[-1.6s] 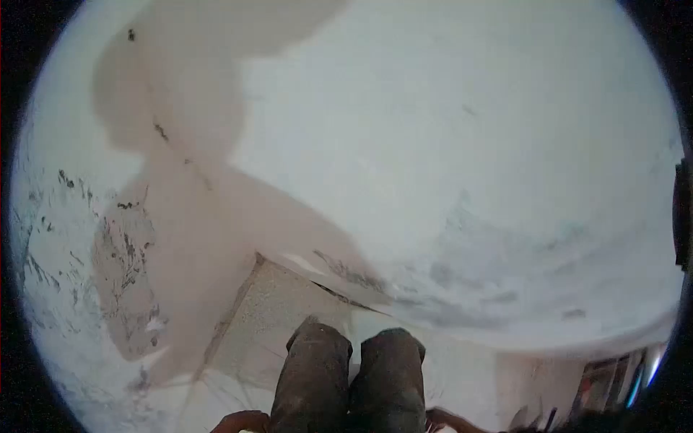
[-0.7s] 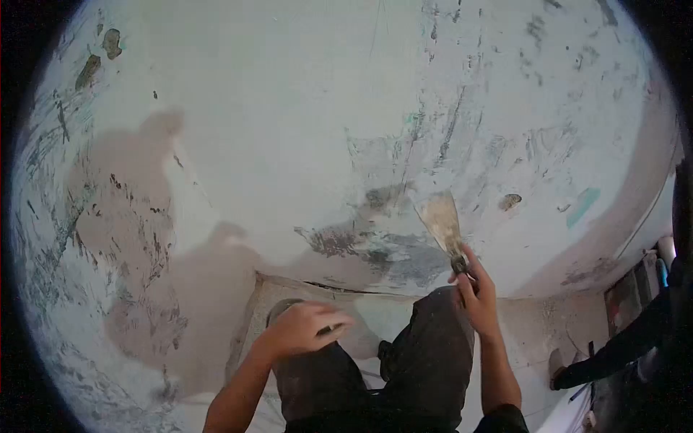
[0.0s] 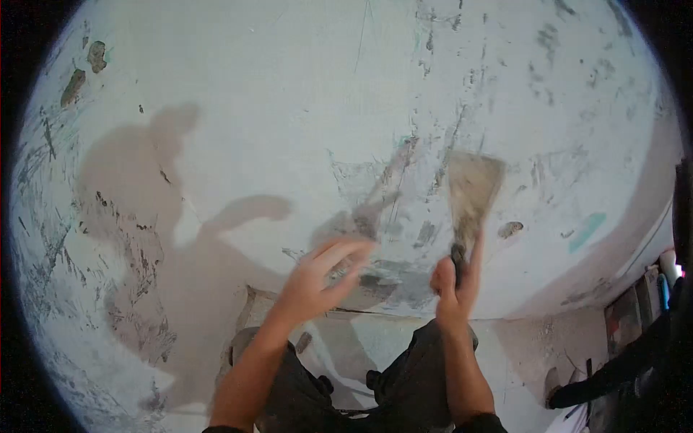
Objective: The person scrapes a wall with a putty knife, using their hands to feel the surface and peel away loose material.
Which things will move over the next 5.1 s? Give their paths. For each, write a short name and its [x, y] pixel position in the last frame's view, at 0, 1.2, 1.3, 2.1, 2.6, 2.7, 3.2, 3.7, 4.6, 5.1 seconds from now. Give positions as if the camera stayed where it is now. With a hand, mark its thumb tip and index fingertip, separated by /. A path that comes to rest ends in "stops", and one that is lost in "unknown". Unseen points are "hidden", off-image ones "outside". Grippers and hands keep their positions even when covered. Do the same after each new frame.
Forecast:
metal putty knife with black handle: [469, 213] [438, 325] [434, 325] [376, 346] [397, 374] [422, 361] [477, 225] [469, 284] [451, 354] [537, 285]
left hand: [350, 270]/[357, 250] [266, 418]/[255, 422] [277, 412]/[264, 413] [299, 407]/[293, 402] [294, 405]/[290, 400] [294, 402]/[290, 396] [337, 319]/[340, 306] [251, 391]/[256, 390] [269, 343]/[273, 343] outside
right hand: [453, 266]/[475, 234] [437, 348]/[453, 354] [438, 346]/[451, 353] [391, 363]/[403, 339] [415, 401]/[415, 374] [425, 387]/[431, 357] [455, 276]/[460, 263] [346, 313]/[341, 300] [471, 351]/[475, 342] [514, 313]/[527, 286]

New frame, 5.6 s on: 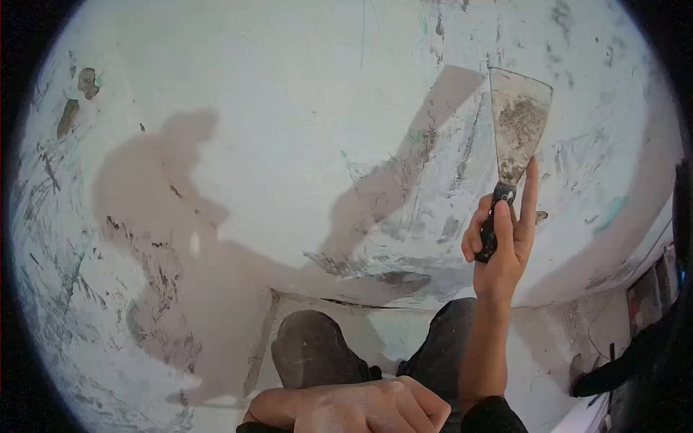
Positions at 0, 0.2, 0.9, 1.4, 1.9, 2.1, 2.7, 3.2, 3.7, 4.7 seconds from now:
metal putty knife with black handle: [512, 154] [498, 160] [455, 188] [454, 186] [466, 215] [463, 175] [448, 201] [430, 184] [422, 177] [422, 159]
left hand: outside outside [431, 215]/[444, 171] [431, 210]/[445, 164] [429, 243]/[443, 215] [441, 190]/[460, 188] [429, 160]/[434, 180] [431, 180]/[422, 163] [428, 179]/[423, 168] [431, 161]/[423, 157]
right hand: [505, 203]/[529, 166] [488, 210]/[515, 170] [449, 234]/[469, 202] [449, 231]/[470, 202] [464, 271]/[482, 229] [471, 239]/[498, 192] [437, 263]/[458, 222] [440, 250]/[440, 215] [427, 246]/[430, 213] [425, 232]/[432, 195]

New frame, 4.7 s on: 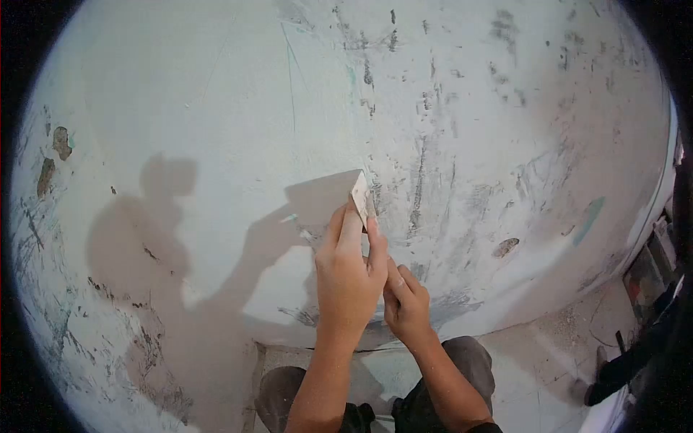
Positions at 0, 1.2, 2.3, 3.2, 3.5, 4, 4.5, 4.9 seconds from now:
metal putty knife with black handle: [367, 216] [350, 237] [405, 241] stops
left hand: [372, 221]/[366, 215] [338, 229]/[341, 217] [381, 213]/[394, 210] [384, 207]/[398, 208] [380, 210]/[396, 211] [378, 203]/[395, 207] [380, 204]/[402, 216] [377, 202]/[398, 209]
right hand: [385, 284]/[382, 251] [386, 293]/[390, 241] [413, 281]/[423, 243] stops

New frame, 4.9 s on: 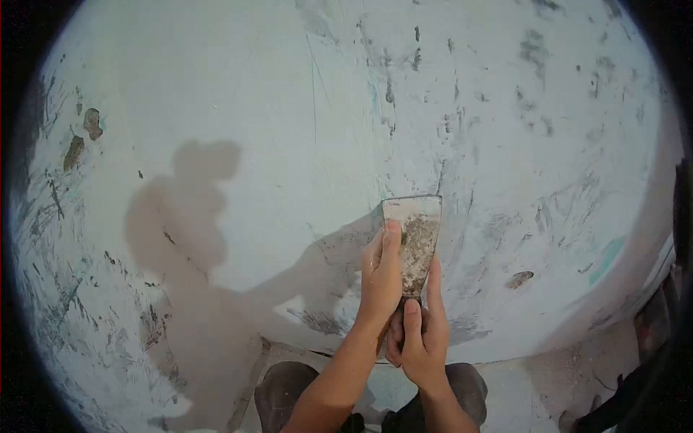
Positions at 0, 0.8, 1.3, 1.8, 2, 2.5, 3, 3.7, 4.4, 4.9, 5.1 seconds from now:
metal putty knife with black handle: [414, 258] [404, 242] [420, 260] [409, 253] [408, 251] [412, 246] [408, 253] [367, 361] [240, 392] [391, 364] [387, 363]
left hand: [389, 222]/[411, 229] [376, 204]/[396, 217] [395, 223]/[415, 236] [384, 214]/[405, 227] [387, 215]/[408, 221] [391, 214]/[409, 220] [388, 212]/[403, 221] [360, 359]/[360, 367] [359, 376]/[357, 368] [361, 380]/[363, 362] [376, 374]/[385, 358]
right hand: [414, 304]/[432, 266] [403, 289]/[423, 248] [420, 305]/[437, 265] [406, 297]/[429, 257] [409, 296]/[429, 254] [409, 295]/[433, 255] [405, 298]/[429, 256] [399, 379]/[378, 343] outside/[251, 401] [406, 393]/[409, 364] [401, 390]/[400, 368]

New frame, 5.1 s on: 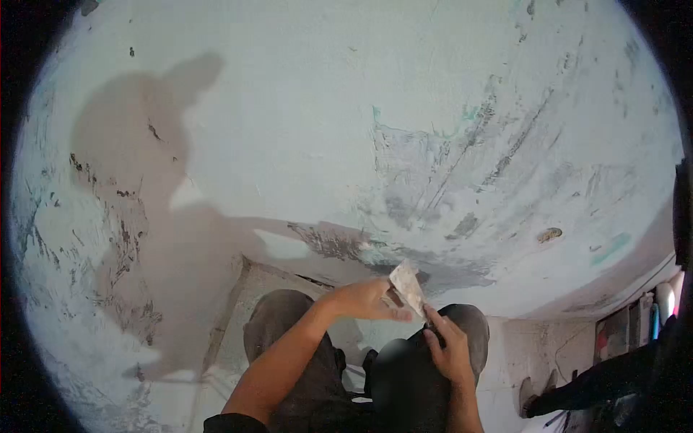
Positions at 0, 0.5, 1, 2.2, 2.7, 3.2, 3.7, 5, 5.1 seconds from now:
metal putty knife with black handle: [415, 300] [419, 295] [498, 182] [494, 179] [453, 189] [440, 175] stops
left hand: [410, 313]/[409, 293] [395, 258]/[413, 273] [477, 152]/[485, 190] [471, 158]/[480, 193] [454, 157]/[449, 188] [454, 144]/[438, 176] [459, 146]/[441, 179] [461, 145]/[448, 132] [464, 145]/[450, 132]
right hand: [424, 333]/[428, 307] [439, 334]/[448, 307] [535, 244]/[526, 202] [540, 238]/[525, 193] [448, 257]/[463, 215] [418, 245]/[436, 211] [422, 248]/[441, 213] [437, 243]/[448, 211] [435, 245]/[446, 213]

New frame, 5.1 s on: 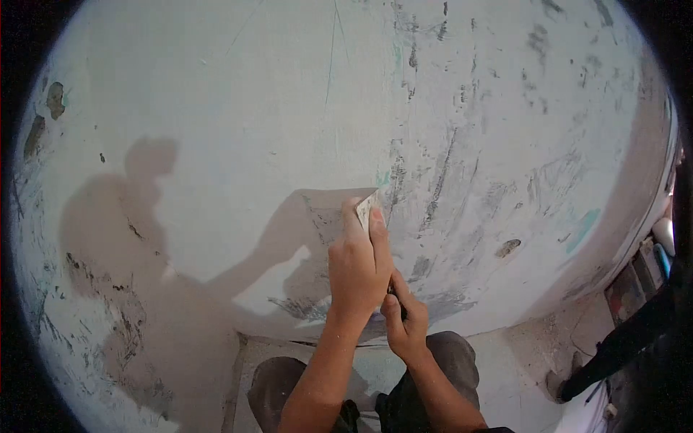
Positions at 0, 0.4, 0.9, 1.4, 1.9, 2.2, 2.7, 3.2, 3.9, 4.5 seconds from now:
metal putty knife with black handle: [374, 238] [378, 234] [379, 223] [381, 187] [383, 139] [375, 135] [508, 380] [522, 355] [548, 292] [453, 223]
left hand: [376, 213]/[366, 203] [384, 211]/[374, 202] [387, 199]/[378, 193] [393, 154]/[379, 150] [396, 89]/[380, 88] [359, 80]/[349, 85] [326, 236]/[322, 218] [394, 179]/[399, 124] [352, 218]/[372, 177] [439, 284]/[436, 267]
right hand: [385, 296]/[388, 266] [389, 294]/[393, 264] [388, 282]/[390, 252] [393, 257]/[393, 224] [391, 214]/[396, 174] [402, 240]/[411, 173] [500, 397]/[509, 383] [462, 427]/[465, 416] [505, 309]/[507, 290] [456, 218]/[483, 186]

